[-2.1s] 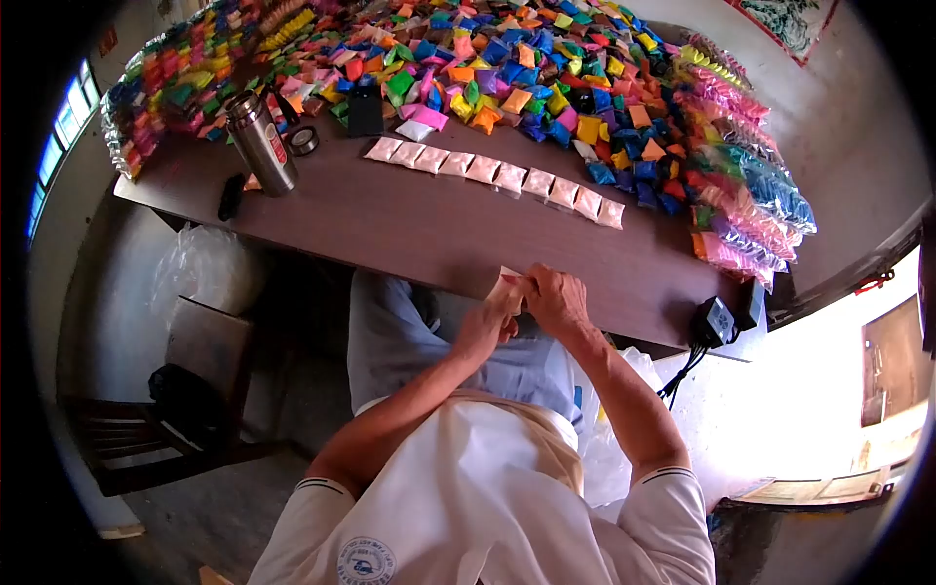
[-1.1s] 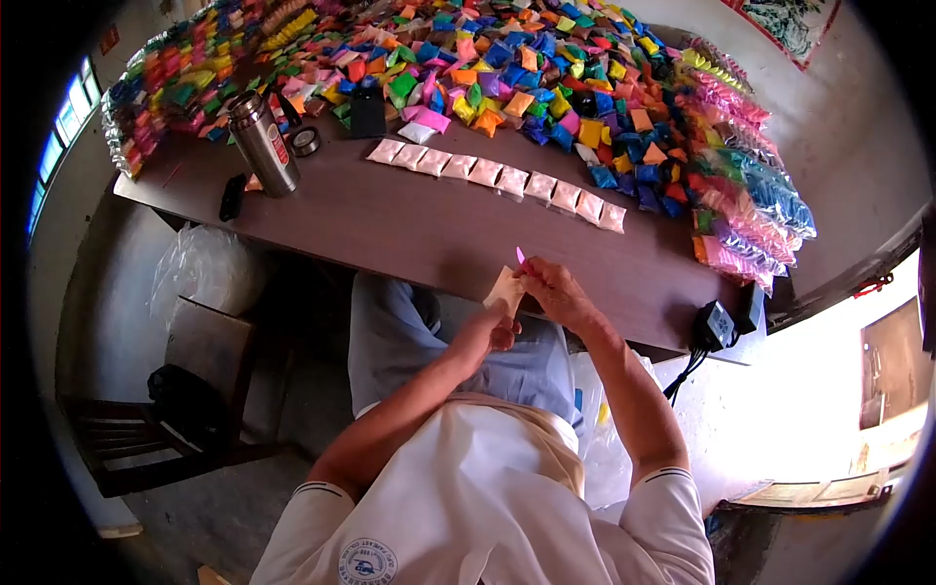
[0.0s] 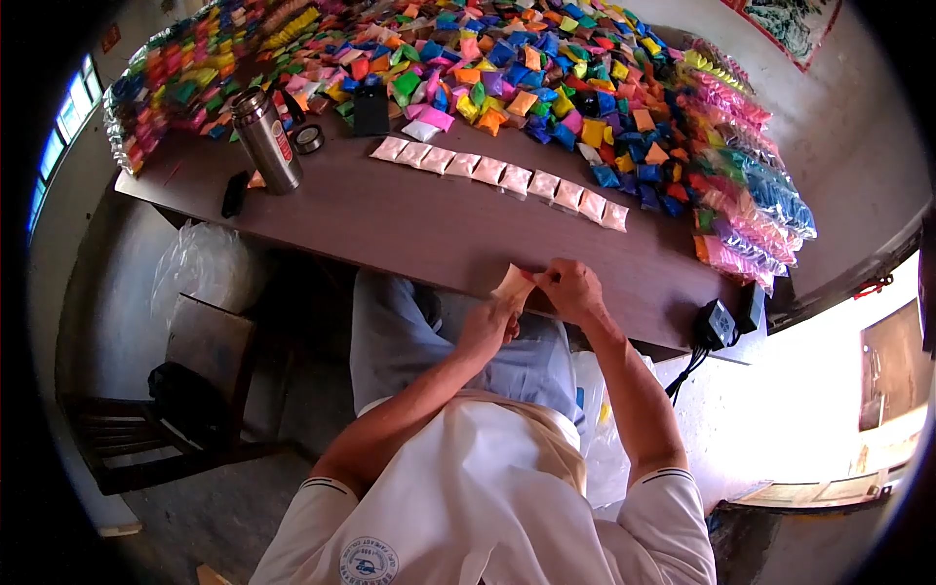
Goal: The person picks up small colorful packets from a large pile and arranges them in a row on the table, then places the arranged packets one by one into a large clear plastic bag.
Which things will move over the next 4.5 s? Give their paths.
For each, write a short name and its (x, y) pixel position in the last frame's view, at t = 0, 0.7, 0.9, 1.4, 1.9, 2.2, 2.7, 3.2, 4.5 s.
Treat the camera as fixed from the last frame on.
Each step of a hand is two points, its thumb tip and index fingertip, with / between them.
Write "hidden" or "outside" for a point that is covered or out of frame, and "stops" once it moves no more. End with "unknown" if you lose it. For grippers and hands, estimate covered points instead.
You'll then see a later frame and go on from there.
pale peach packet: (512, 288) (514, 291) (512, 284) (509, 289) (615, 245) (646, 236) (633, 230) stops
small pink plastic tool: (526, 273) (530, 256) (547, 253) (587, 245) (624, 238) (649, 224) (658, 215) (637, 186) (461, 67)
left hand: (512, 296)/(511, 324) (512, 300)/(512, 324) (514, 296)/(512, 324) (508, 297)/(505, 324) (526, 298)/(514, 327) (497, 239)/(488, 268) (466, 199)/(462, 227) (457, 201)/(456, 227) (546, 200)/(533, 221)
right hand: (538, 276)/(551, 280) (536, 262)/(550, 268) (514, 282)/(531, 284) (534, 284)/(549, 298) (624, 239)/(622, 252) (652, 229)/(657, 243) (660, 223)/(664, 225) (640, 189)/(638, 195) (458, 85)/(455, 70)

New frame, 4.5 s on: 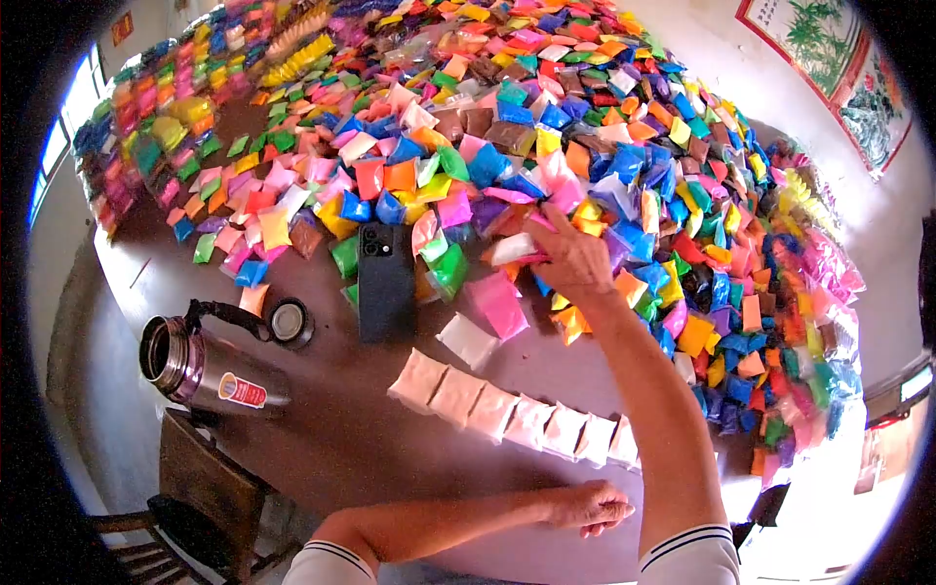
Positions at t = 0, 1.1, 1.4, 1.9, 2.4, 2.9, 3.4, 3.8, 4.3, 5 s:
pale peach packet: (512, 249) (571, 274) (591, 283) (654, 504) (606, 553) (602, 561) stops
small pink plastic tool: (541, 224) (625, 270) (651, 286) (702, 496) (633, 550) (636, 550) (635, 551) (640, 550) (643, 558) (629, 557)
left hand: (633, 510)/(609, 525) (632, 508)/(608, 524) (626, 504)/(606, 519) (609, 505)/(610, 519) (591, 568)/(595, 552) (589, 577)/(580, 563) outside/(583, 568) stops
right hand: (533, 258)/(531, 230) (521, 229)/(520, 216) (620, 284)/(615, 275) (665, 506)/(669, 481) (607, 561)/(596, 560) (612, 556)/(601, 559) (608, 558)/(602, 558) (617, 554)/(613, 557) (617, 560)/(615, 568) (603, 563)/(598, 564)

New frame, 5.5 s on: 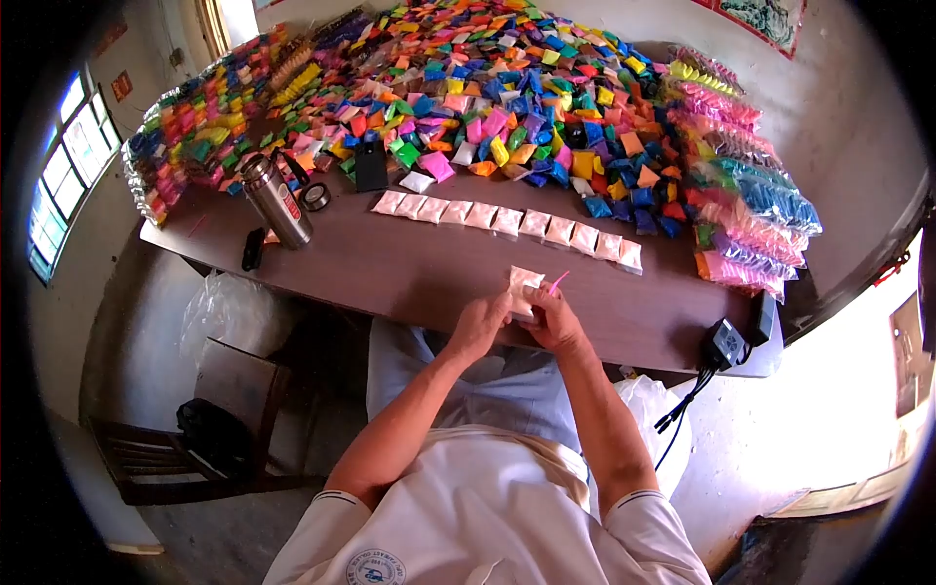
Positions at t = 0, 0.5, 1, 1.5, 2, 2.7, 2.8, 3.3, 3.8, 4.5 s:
small pink plastic tool: (557, 282) (574, 273) (548, 288) (552, 288) (551, 291) (544, 281) (545, 288) (548, 289) (565, 288) (552, 284)
left hand: (508, 296)/(508, 316) (508, 300)/(507, 318) (517, 308)/(521, 309) (522, 314)/(516, 316) (511, 308)/(511, 316) (507, 305)/(505, 318) (507, 305)/(506, 319) (520, 310)/(514, 317) (515, 306)/(509, 328) (511, 310)/(518, 320)
right hand: (529, 284)/(517, 285) (542, 285)/(539, 283) (517, 298)/(519, 303) (523, 291)/(519, 295) (523, 294)/(531, 311) (526, 291)/(522, 307) (525, 290)/(520, 306) (525, 289)/(518, 300) (542, 297)/(536, 298) (519, 295)/(523, 293)

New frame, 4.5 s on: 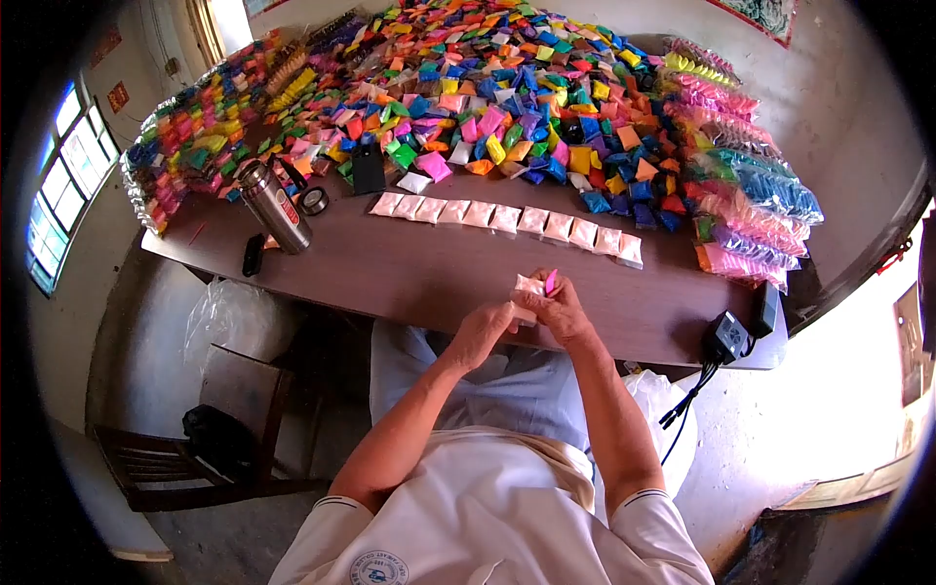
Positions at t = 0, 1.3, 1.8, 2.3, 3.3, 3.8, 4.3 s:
right hand: (517, 292)/(521, 290) (523, 295)/(520, 303) (525, 292)/(525, 300) (522, 286)/(515, 297) (532, 285)/(531, 304) (518, 291)/(513, 301) (515, 296)/(509, 316)

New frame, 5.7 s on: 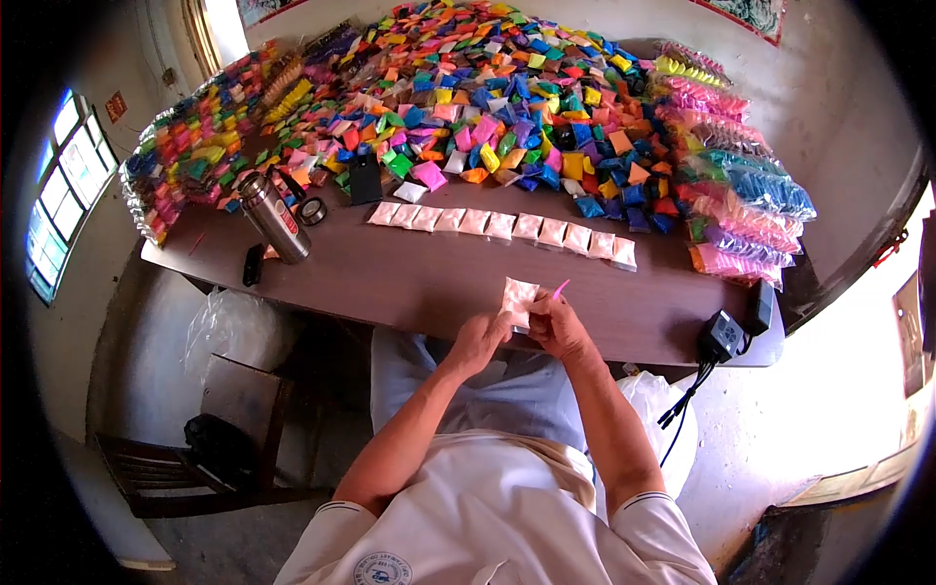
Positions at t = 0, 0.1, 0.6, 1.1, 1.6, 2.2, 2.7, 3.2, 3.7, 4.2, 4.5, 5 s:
small pink plastic tool: (559, 290) (560, 289) (552, 291) (547, 296) (546, 294) (561, 289) (551, 291) (541, 298) (541, 287) stops
right hand: (536, 302)/(540, 309) (536, 303)/(537, 307) (524, 308)/(516, 302) (512, 306)/(512, 306) (515, 298)/(513, 306) (532, 291)/(535, 308) (532, 297)/(513, 300) (508, 303)/(505, 311) (521, 294)/(522, 307) (523, 293)/(526, 313) (510, 301)/(510, 318) (516, 300)/(510, 309)

